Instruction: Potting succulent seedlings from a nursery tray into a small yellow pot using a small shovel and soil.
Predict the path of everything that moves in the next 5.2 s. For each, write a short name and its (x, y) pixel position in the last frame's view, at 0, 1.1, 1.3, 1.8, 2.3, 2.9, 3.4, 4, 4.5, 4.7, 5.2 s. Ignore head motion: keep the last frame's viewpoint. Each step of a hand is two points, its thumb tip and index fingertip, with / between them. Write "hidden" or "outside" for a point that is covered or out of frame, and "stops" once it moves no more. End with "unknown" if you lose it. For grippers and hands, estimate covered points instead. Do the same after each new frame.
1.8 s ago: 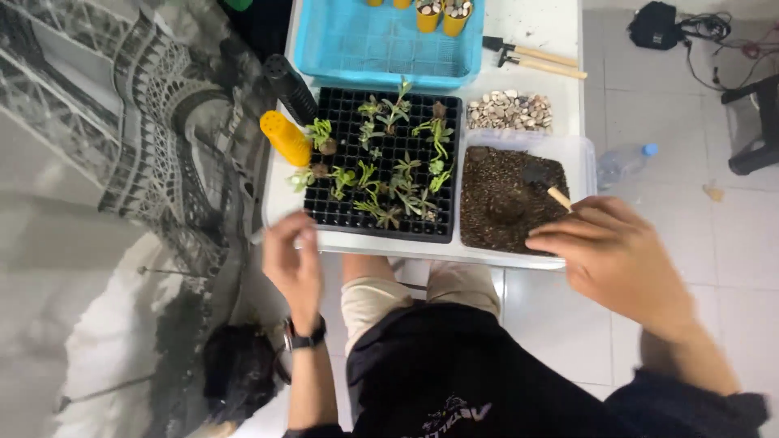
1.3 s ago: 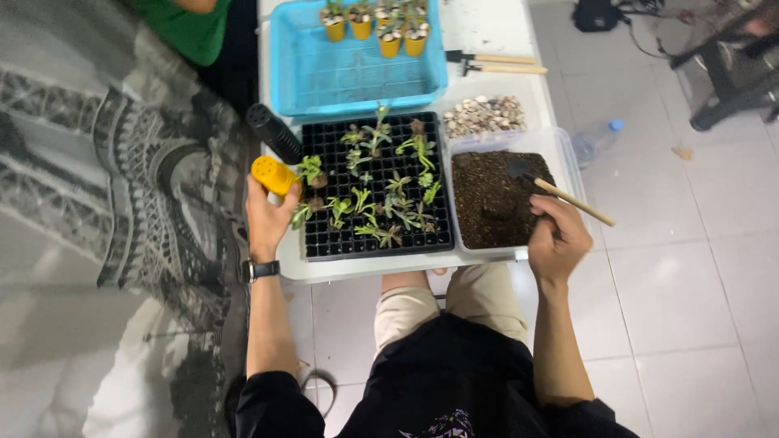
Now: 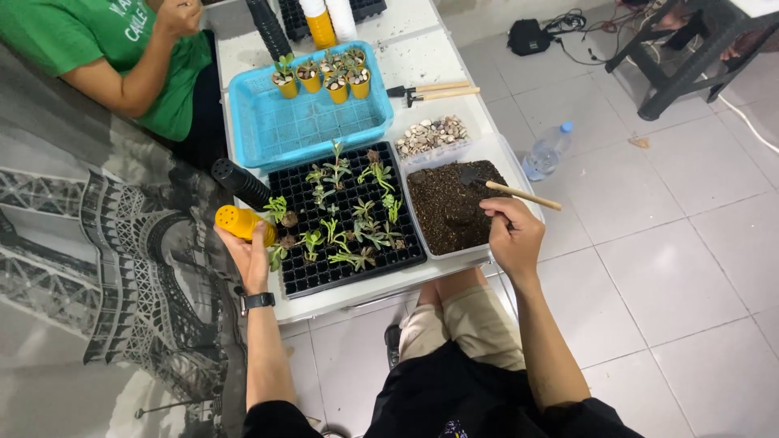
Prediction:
small yellow plastic pot: (236, 221) (220, 204) (204, 204) (462, 194) (460, 191) (484, 179) (475, 192) (458, 185) (459, 182) (433, 171) (432, 177)
left hand: (266, 223)/(240, 214) (240, 210)/(216, 196) (228, 208)/(192, 193) (470, 215)/(458, 184) (466, 210)/(450, 167) (454, 192)/(445, 193) (432, 191)/(455, 175) (469, 198)/(446, 162) (455, 183)/(444, 172) (440, 179)/(412, 163) (450, 192)/(421, 172)
right hand: (502, 210)/(479, 207) (501, 216)/(479, 210) (496, 221)/(481, 211) (471, 212)/(488, 217) (475, 230)/(479, 209) (473, 208)/(482, 167) (483, 217)/(474, 179) (473, 194)/(474, 193) (470, 187)/(472, 160) (467, 198)/(469, 201) (520, 206)/(521, 200)

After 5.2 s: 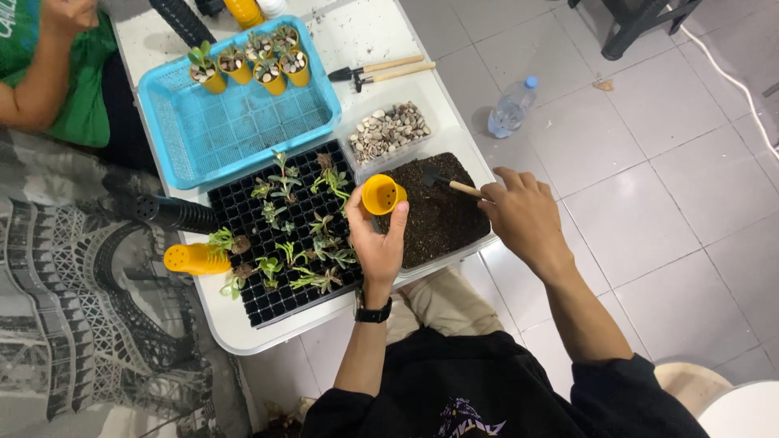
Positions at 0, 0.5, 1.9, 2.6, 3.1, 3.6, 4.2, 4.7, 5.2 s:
small yellow plastic pot: (382, 195) (385, 199) (400, 202) (410, 205) (414, 203) (407, 203) (408, 204) stops
small shovel with wooden handle: (469, 190) (485, 170) (481, 193) (492, 180) (474, 180) (459, 192) (459, 181) (452, 180) (470, 186)
left hand: (406, 204)/(371, 184) (407, 206)/(373, 188) (419, 213)/(386, 189) (425, 217)/(401, 189) (432, 219)/(394, 181) (422, 213)/(394, 183) (417, 220)/(379, 179) (430, 220)/(399, 193) (430, 221)/(384, 185)
right hand: (485, 203)/(486, 194) (508, 171)/(504, 170) (494, 191)/(497, 189) (514, 185)/(518, 176) (502, 190)/(504, 180) (471, 190)/(476, 191) (493, 180)/(489, 176) (474, 182)/(472, 176) (501, 194)/(505, 180)

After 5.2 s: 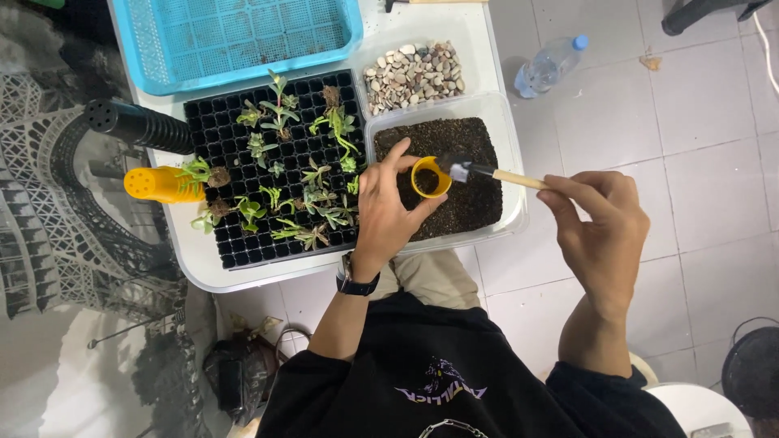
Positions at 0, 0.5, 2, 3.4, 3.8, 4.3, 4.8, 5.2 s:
small yellow plastic pot: (430, 178) (432, 188) (434, 190) (401, 174) (420, 178) (427, 180) stops
small shovel with wooden handle: (509, 176) (490, 161) (494, 139) (509, 159) (510, 170) (522, 167) (503, 172) (495, 187)
left hand: (446, 197)/(405, 140) (451, 205)/(415, 146) (461, 210)/(427, 173) (428, 183)/(391, 156) (445, 194)/(418, 155) (441, 201)/(409, 148) stops
right hand: (539, 193)/(550, 179) (504, 164)/(510, 162) (520, 145)/(513, 148) (543, 163)/(531, 167) (532, 173)/(532, 173) (554, 180)/(560, 171) (544, 184)/(542, 180) (530, 204)/(531, 195)

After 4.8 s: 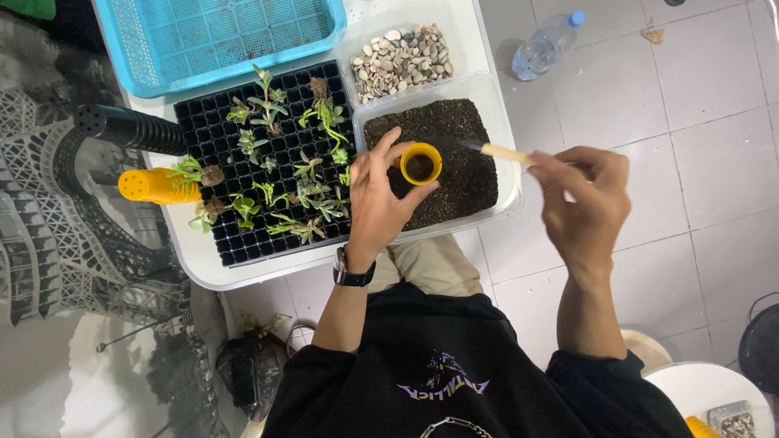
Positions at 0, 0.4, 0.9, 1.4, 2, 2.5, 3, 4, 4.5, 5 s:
small shovel with wooden handle: (495, 151) (488, 167) (498, 168) (463, 142) (490, 160) (492, 169) (506, 147) (486, 163) (487, 164) (493, 148)
left hand: (438, 182)/(397, 128) (439, 184)/(396, 130) (441, 184)/(398, 131) (425, 183)/(385, 135) (437, 189)/(391, 130) (439, 189)/(394, 129) (437, 188)/(396, 130) (430, 189)/(390, 134) (419, 188)/(398, 134) (426, 191)/(400, 136)
right hand: (538, 160)/(535, 156) (526, 181)/(525, 173) (536, 179)/(534, 172) (491, 154)/(484, 142) (532, 174)/(534, 159) (529, 183)/(527, 173) (545, 164)/(543, 154) (529, 178)/(531, 167) (526, 177)/(522, 169) (533, 164)/(527, 157)

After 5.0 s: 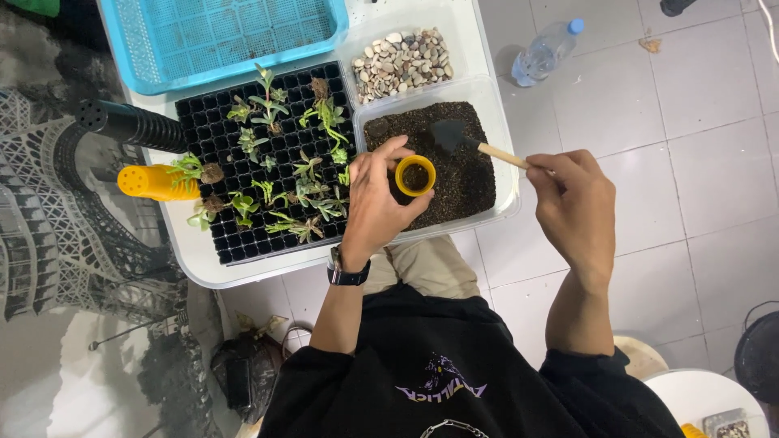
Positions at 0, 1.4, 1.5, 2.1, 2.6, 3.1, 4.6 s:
small shovel with wooden handle: (495, 152) (509, 158) (514, 152) (492, 166) (493, 175) (484, 146) (506, 156)
left hand: (429, 192)/(404, 138) (437, 200)/(405, 139) (436, 200)/(406, 140) (435, 199)/(409, 137) (437, 198)/(413, 137) (442, 200)/(422, 147) (440, 200)/(407, 147)
right hand: (535, 168)/(529, 161) (546, 180)/(548, 162) (548, 178)/(550, 164) (536, 178)/(531, 171) (537, 188)/(529, 181) (513, 158)/(514, 152) (550, 179)/(542, 165)

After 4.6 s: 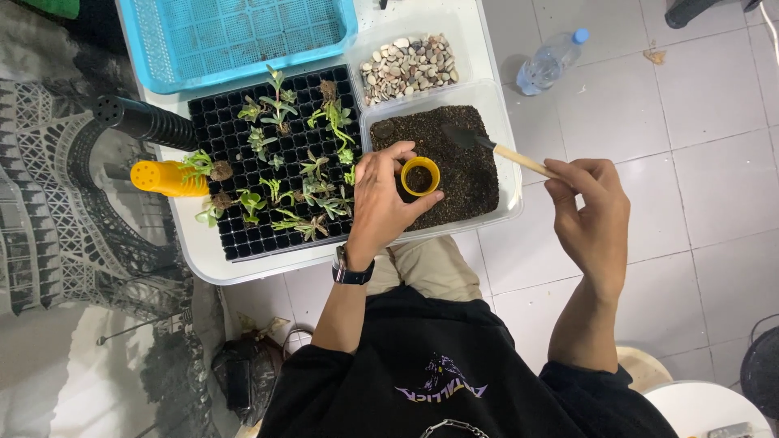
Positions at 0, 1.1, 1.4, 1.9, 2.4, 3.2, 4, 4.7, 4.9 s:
small shovel with wooden handle: (509, 153) (499, 169) (503, 167) (514, 170) (491, 154) (526, 147) (521, 174) (520, 174) (503, 180)
left hand: (444, 196)/(412, 144) (434, 192)/(413, 143) (441, 193)/(413, 141) (431, 188)/(420, 140) (448, 194)/(428, 152) (434, 190)/(405, 134) (431, 183)/(410, 139) (436, 195)/(406, 136) (439, 196)/(404, 135)
right hand: (552, 176)/(544, 161) (539, 187)/(529, 175) (542, 190)/(531, 177) (555, 192)/(547, 177) (526, 174)/(519, 159) (565, 180)/(562, 165) (569, 199)/(566, 182) (565, 195)/(563, 180) (549, 208)/(543, 188)

